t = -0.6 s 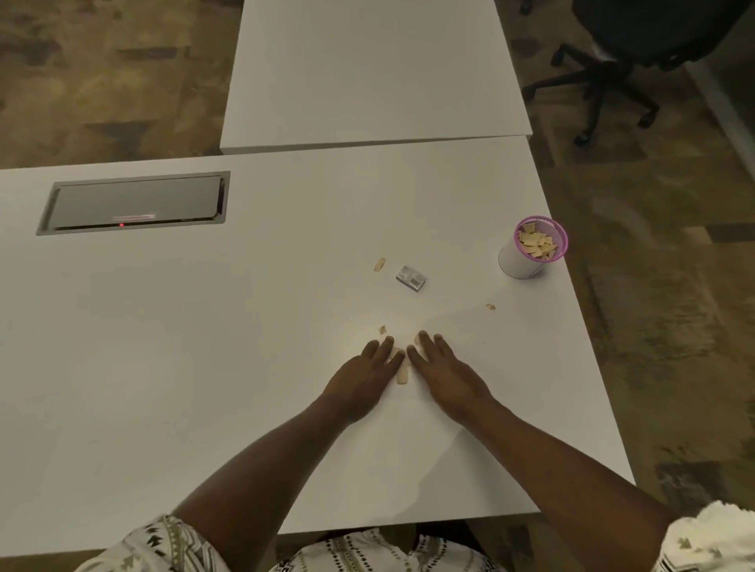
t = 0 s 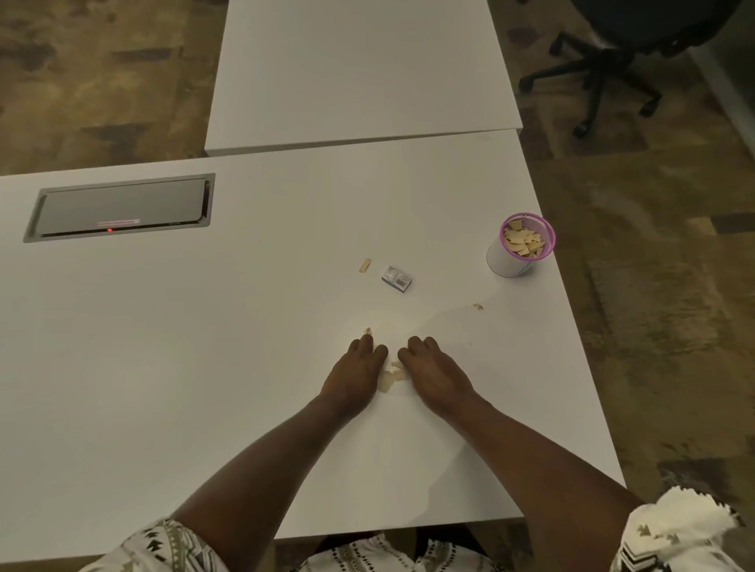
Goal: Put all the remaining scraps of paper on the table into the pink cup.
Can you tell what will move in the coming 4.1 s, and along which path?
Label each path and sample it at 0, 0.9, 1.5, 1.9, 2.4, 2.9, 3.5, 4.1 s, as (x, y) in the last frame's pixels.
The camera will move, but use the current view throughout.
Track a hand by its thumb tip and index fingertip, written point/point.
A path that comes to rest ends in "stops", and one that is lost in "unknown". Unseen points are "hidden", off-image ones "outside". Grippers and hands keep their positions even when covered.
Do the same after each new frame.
bunch of tan paper scraps: (393, 369) (531, 240) (525, 224) (525, 230) (525, 238) stops
small pile of tan paper scraps: (390, 381) (390, 381) (390, 381) (390, 381) (390, 381) (388, 380) (384, 379) (456, 316)
left hand: (369, 368)/(376, 362) (505, 246)/(491, 241) (488, 234)/(481, 232) (385, 277)/(382, 268) (371, 300)/(369, 266) (340, 403)/(368, 361) (348, 365)/(351, 371) (365, 328)/(367, 334)
right hand: (417, 363)/(406, 363) (539, 238)/(539, 236) (522, 243)/(517, 237) (508, 238)/(513, 235) (437, 333)/(457, 298) (413, 424)/(379, 391) (396, 376)/(389, 378) (457, 315)/(453, 310)

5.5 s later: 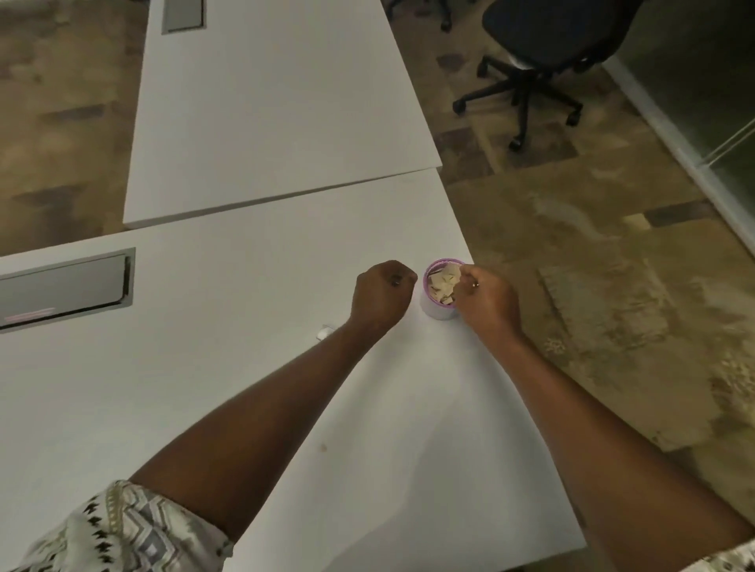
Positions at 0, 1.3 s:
small white box: (324, 334) (368, 378)
left hand: (409, 275)/(412, 278) (310, 454)/(322, 443)
right hand: (468, 280)/(462, 270) (380, 402)/(367, 396)

